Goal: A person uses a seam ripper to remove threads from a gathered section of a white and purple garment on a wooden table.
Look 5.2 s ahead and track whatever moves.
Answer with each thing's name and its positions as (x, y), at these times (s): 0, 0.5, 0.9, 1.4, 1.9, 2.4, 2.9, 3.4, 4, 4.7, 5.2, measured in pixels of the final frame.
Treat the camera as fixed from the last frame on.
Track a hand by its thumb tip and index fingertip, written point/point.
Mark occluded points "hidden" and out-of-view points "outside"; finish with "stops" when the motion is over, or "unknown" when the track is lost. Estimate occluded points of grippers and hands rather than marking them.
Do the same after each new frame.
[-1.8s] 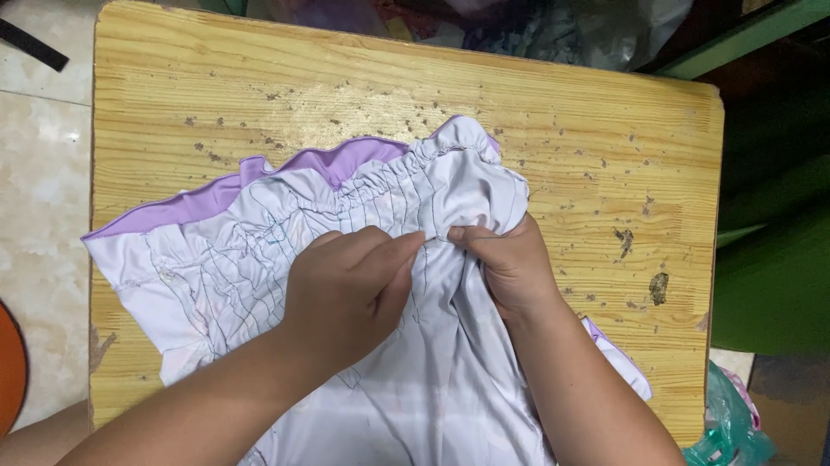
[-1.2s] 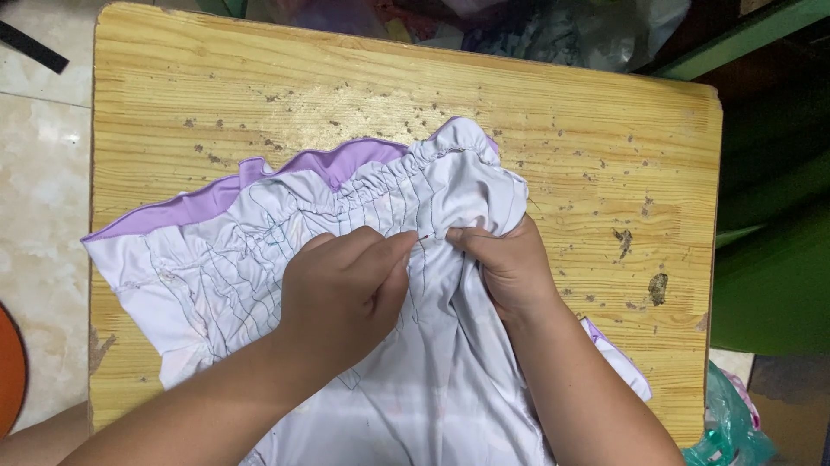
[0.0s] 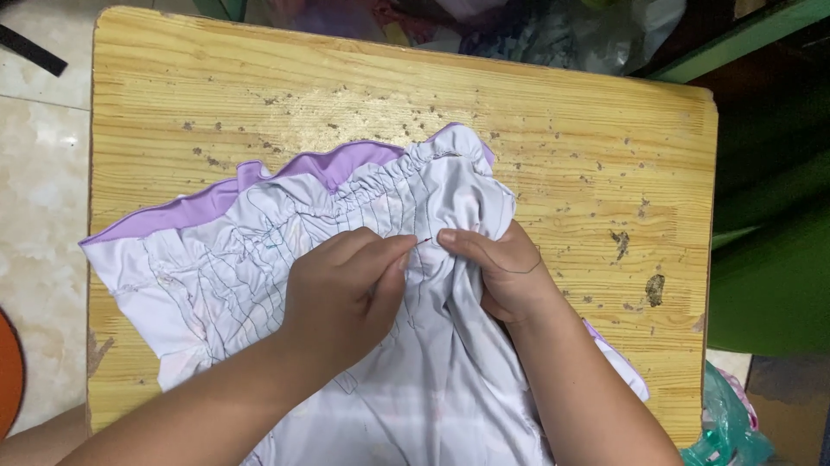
small seam ripper: (420, 242) (418, 242) (419, 242) (472, 367) (419, 238) (462, 330) (419, 239) (425, 242) stops
left hand: (394, 258)/(413, 243) (391, 258)/(411, 246) (391, 259)/(411, 245) (431, 374)/(468, 365) (390, 256)/(411, 244) (437, 345)/(464, 332) (391, 257)/(411, 245) (392, 263)/(417, 245) (390, 263)/(413, 248) (396, 265)/(421, 254) (396, 270)/(420, 254)

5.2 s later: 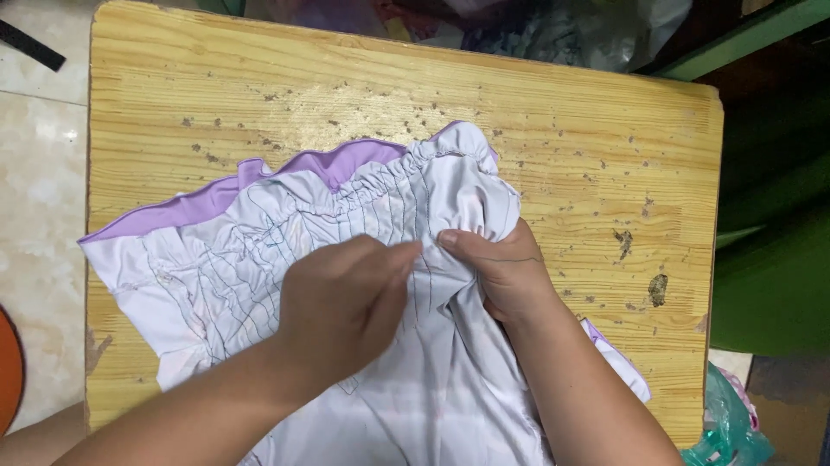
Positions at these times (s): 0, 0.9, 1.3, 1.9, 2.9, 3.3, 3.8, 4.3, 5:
small seam ripper: (423, 247) (476, 373) (417, 241) (475, 367) (436, 263) (449, 303) (417, 241) (479, 394) (417, 240)
left hand: (396, 270)/(420, 253) (430, 390)/(474, 372) (386, 261)/(409, 244) (435, 380)/(473, 366) (387, 287)/(440, 278) (417, 327)/(450, 302) (388, 260)/(410, 248) (437, 404)/(473, 391) (388, 262)/(409, 244)
right hand: (440, 234)/(446, 196) (442, 232)/(452, 190) (440, 235)/(443, 205) (448, 238)/(449, 209) (446, 239)/(451, 215) (445, 241)/(453, 204) stops

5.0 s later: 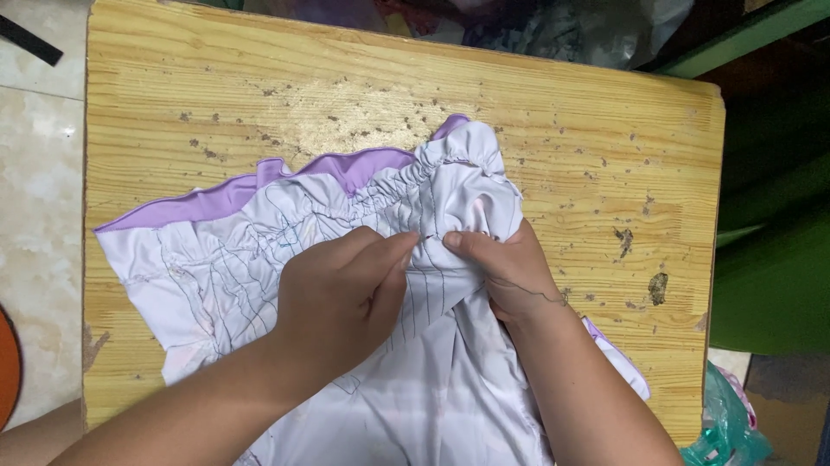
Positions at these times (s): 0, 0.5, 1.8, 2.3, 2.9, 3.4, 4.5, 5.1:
small seam ripper: (421, 238) (496, 420) (439, 284) (422, 237) (467, 353) (420, 237) (424, 238) (488, 411)
left hand: (392, 259)/(413, 242) (450, 419)/(482, 406) (415, 302)/(430, 306) (390, 255)/(413, 240) (429, 377)/(463, 357) (393, 255)/(412, 239) (393, 257)/(413, 239) (452, 413)/(479, 403)

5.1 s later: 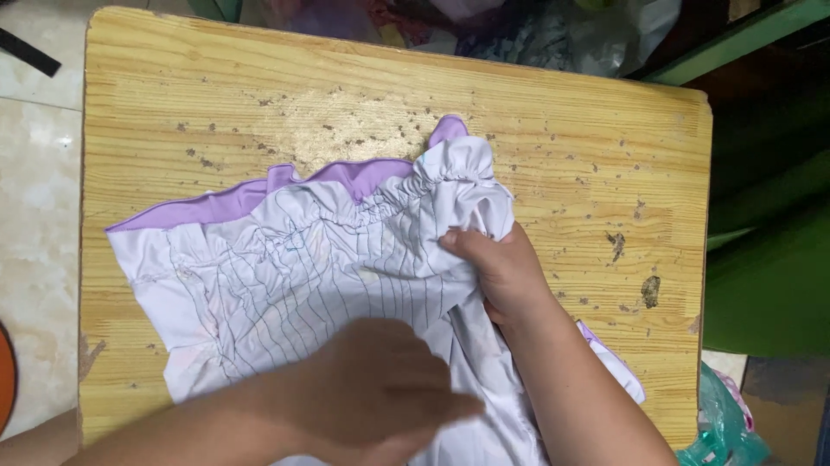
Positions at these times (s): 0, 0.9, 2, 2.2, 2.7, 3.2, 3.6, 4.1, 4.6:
small seam ripper: (484, 414) (418, 253) (482, 442) (445, 306) (418, 246) (486, 441) (415, 246) (421, 248) (456, 348)
left hand: (449, 417)/(475, 407) (388, 277)/(410, 255) (443, 451)/(473, 433) (436, 319)/(424, 323) (384, 270)/(408, 252) (449, 440)/(473, 421) (382, 269)/(406, 250) (387, 270)/(414, 252) (429, 367)/(417, 378)

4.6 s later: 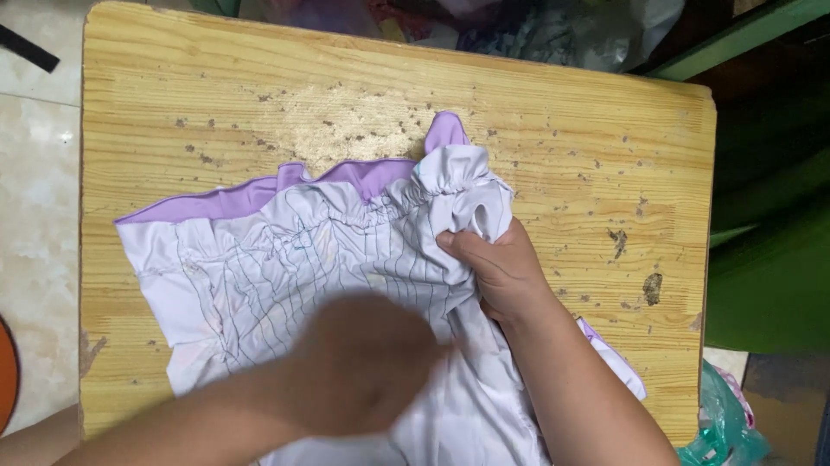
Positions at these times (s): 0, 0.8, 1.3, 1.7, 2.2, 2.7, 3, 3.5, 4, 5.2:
small seam ripper: (459, 347) (438, 270) (417, 244) (422, 248) (416, 244) (476, 405) (417, 256) (415, 241) (467, 393) (440, 284)
left hand: (432, 366)/(420, 377) (398, 287)/(434, 281) (385, 266)/(411, 245) (389, 271)/(414, 252) (386, 266)/(407, 247) (432, 415)/(470, 412) (392, 276)/(415, 261) (386, 262)/(408, 245) (448, 395)/(458, 419) (411, 295)/(440, 291)
right hand: (441, 238)/(454, 222) (441, 242)/(450, 226) (447, 244)/(445, 214) (442, 240)/(447, 221) (440, 242)/(446, 218) (442, 239)/(445, 208) (444, 241)/(445, 213) (438, 244)/(443, 214) (442, 238)/(442, 208) (441, 239)/(445, 204)

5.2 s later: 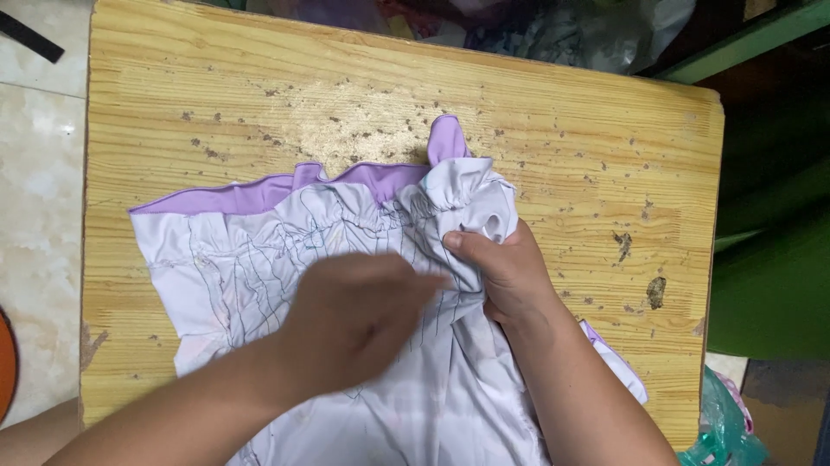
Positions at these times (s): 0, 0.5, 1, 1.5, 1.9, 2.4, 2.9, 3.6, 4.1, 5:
small seam ripper: (449, 285) (425, 244) (430, 240) (434, 264) (429, 242) (425, 237) (464, 312) (426, 237) stops
left hand: (419, 295)/(449, 292) (398, 264)/(419, 247) (403, 260)/(424, 242) (406, 285)/(439, 276) (396, 268)/(420, 245) (388, 264)/(415, 241) (444, 327)/(450, 333) (396, 259)/(417, 237) (403, 258)/(420, 240) (396, 256)/(417, 235)

